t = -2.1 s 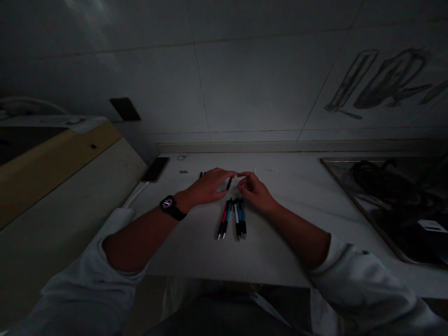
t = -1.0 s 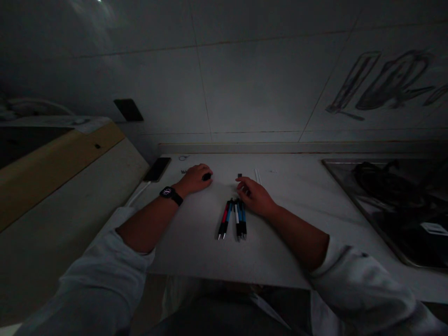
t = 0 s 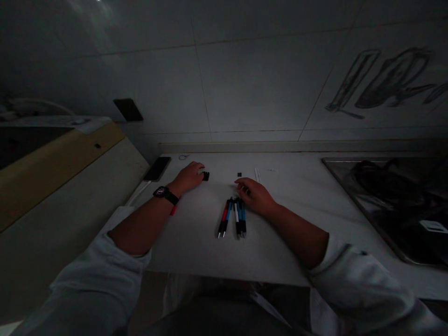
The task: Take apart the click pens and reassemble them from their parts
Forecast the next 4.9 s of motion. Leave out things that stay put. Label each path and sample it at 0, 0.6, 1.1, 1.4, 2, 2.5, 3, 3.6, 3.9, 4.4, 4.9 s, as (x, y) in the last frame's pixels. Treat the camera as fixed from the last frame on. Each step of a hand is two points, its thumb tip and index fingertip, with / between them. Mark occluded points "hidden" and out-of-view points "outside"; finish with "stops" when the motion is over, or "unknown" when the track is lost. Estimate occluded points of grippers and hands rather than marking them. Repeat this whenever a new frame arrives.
blue click pen barrel: (243, 212) (243, 212) (243, 212) (243, 212) (254, 213) (230, 197) (230, 183) stops
black pen grip section: (244, 227) (244, 227) (244, 227) (244, 227) (256, 226) (242, 202) (243, 184) stops
silver pen tip cone: (245, 235) (245, 235) (245, 235) (245, 235) (258, 232) hidden hidden hidden hidden hidden hidden
left hand: (203, 175)/(206, 170) (198, 177)/(203, 169) (200, 175)/(205, 167) (221, 180)/(225, 171) (225, 190)/(232, 186) (234, 199)/(236, 196) (223, 185)/(224, 181) stops
right hand: (240, 192)/(234, 184) (240, 192)/(234, 185) (245, 187)/(242, 183) (245, 196)/(244, 193) (251, 203)/(249, 191) (239, 202)/(235, 184) (246, 184)/(245, 189) (244, 186)/(245, 187) (246, 185)/(246, 188) (246, 186)/(247, 189) (245, 189)/(245, 185)

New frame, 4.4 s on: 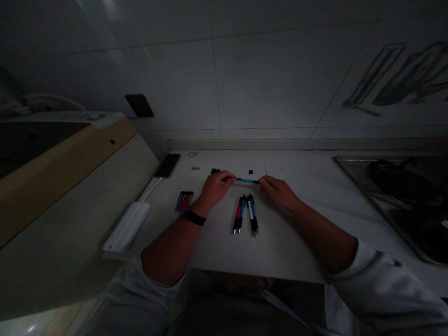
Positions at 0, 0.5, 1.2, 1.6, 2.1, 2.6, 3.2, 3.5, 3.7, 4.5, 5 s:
blue click pen barrel: (244, 180) (244, 181) (238, 174) (229, 182) (223, 177) (201, 197) (203, 202) (207, 201) (205, 202) (191, 204) (192, 202)
black pen grip section: (256, 182) (258, 184) (272, 183) (270, 184) stops
left hand: (234, 180)/(236, 179) (235, 179)/(236, 180) (229, 174)/(229, 174) (226, 177)/(226, 178) (218, 172)/(215, 170) (206, 187)/(202, 188) (206, 194)/(205, 192) (206, 192)/(207, 190) (204, 193)/(205, 192) (195, 196)/(195, 195) (208, 188)/(208, 186)

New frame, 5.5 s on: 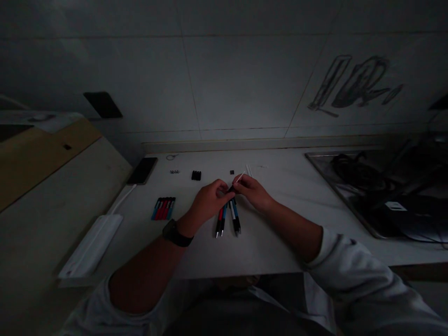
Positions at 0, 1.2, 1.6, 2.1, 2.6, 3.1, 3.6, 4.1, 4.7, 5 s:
black pen grip section: (230, 189) (223, 185) (221, 183) (222, 184) (220, 183) (219, 182) (219, 178) (210, 172) stops
white ink refill: (239, 177) (240, 176) (262, 162) (254, 172) (252, 173) stops
small metal pen spring: hidden hidden hidden hidden hidden hidden (222, 175) (231, 165) (233, 171) (234, 172)
left hand: (233, 195)/(229, 191) (226, 188)/(222, 185) (225, 187)/(220, 184) (225, 187)/(221, 184) (225, 187)/(220, 183) (224, 185)/(219, 182) (223, 183)/(218, 180) (216, 175)/(211, 174) (214, 175)/(208, 173) (212, 173)/(207, 172)
right hand: (233, 184)/(235, 185) (239, 178)/(238, 178) (257, 167)/(259, 158) (255, 172)/(254, 170) (257, 174)/(254, 172) (257, 176)/(254, 173) (226, 177)/(226, 177) (235, 162)/(234, 164) (236, 169)/(237, 169) (236, 168)/(236, 168)

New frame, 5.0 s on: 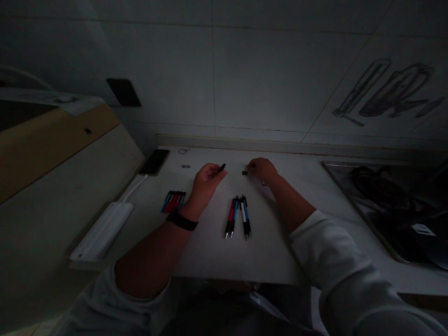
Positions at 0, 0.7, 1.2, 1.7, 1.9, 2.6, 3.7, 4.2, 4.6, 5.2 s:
black pen grip section: (221, 169) (221, 167) (224, 171) (225, 172) (226, 172) (228, 176) (241, 184) (241, 183) (241, 182) (248, 179)
silver pen tip cone: hidden hidden hidden hidden hidden hidden (235, 183) (235, 183) (234, 183) (222, 170)
left hand: (226, 172)/(220, 170) (225, 172)/(220, 170) (229, 176)/(223, 173) (230, 177)/(225, 174) (230, 177)/(225, 174) (232, 180)/(228, 177) (234, 184)/(234, 185) (234, 183)/(233, 184) (234, 183)/(233, 184) (222, 170)/(220, 170)
right hand: (248, 169)/(247, 169) (231, 177)/(228, 177) (288, 159)/(286, 159) (286, 170)/(283, 168) (285, 171)/(282, 168) (287, 168)/(286, 160) (247, 184)/(246, 189) (245, 186)/(245, 187) (243, 187)/(243, 185) (249, 183)/(247, 180)

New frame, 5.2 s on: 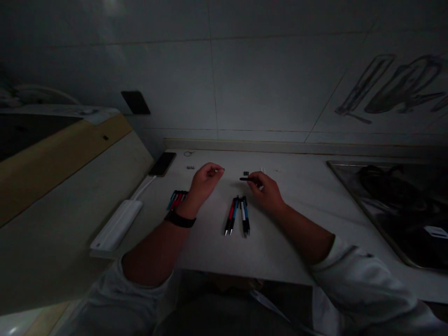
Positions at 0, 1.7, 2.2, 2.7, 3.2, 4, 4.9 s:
black pen grip section: (248, 179) (244, 184) (245, 184) (233, 173) (216, 173) hidden (216, 174)
silver pen tip cone: (221, 170) hidden (195, 168) stops
blue click pen barrel: (246, 209) (246, 209) (246, 209) (246, 209) (246, 209) (248, 208) (240, 194)
black pen grip with white refill: (248, 225) (248, 225) (248, 225) (248, 225) (248, 225) (250, 225) (251, 199)
left hand: (222, 171)/(221, 171) (202, 167)/(206, 164) (240, 190)/(251, 177) (231, 182)/(238, 167) (217, 178)/(221, 170) (234, 182)/(238, 176) (237, 194)/(240, 191)
right hand: (249, 183)/(247, 180) (247, 186)/(244, 182) (246, 186)/(245, 180) (248, 180)/(249, 172) (247, 184)/(245, 176) (249, 204)/(247, 190) (247, 199)/(241, 182)

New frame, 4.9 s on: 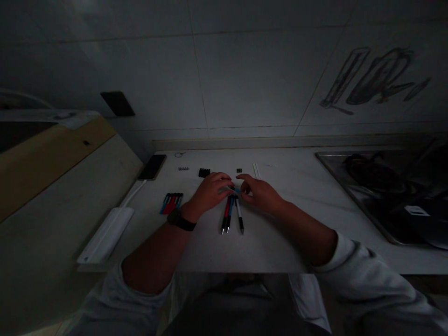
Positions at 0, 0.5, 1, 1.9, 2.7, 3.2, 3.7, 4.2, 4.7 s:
blue click pen barrel: (234, 191) (232, 177) (231, 178) (230, 179) (232, 181) (219, 174) (212, 181) (190, 200) (182, 205)
black pen grip with white refill: (246, 195) (247, 178) (244, 176) (245, 180) (246, 182) (258, 179) (256, 180) stops
left hand: (232, 191)/(234, 188) (222, 179)/(223, 176) (221, 178)/(222, 178) (222, 179)/(222, 178) (224, 180)/(223, 180) (213, 171)/(212, 170) (212, 173)/(211, 172) (194, 189)/(191, 188) (188, 196)/(186, 195)
right hand: (242, 195)/(235, 179) (249, 174)/(248, 184) (246, 178)/(246, 179) (246, 182)/(245, 182) (244, 184)/(243, 184) (251, 179)/(250, 180) (250, 181)/(248, 182) stops

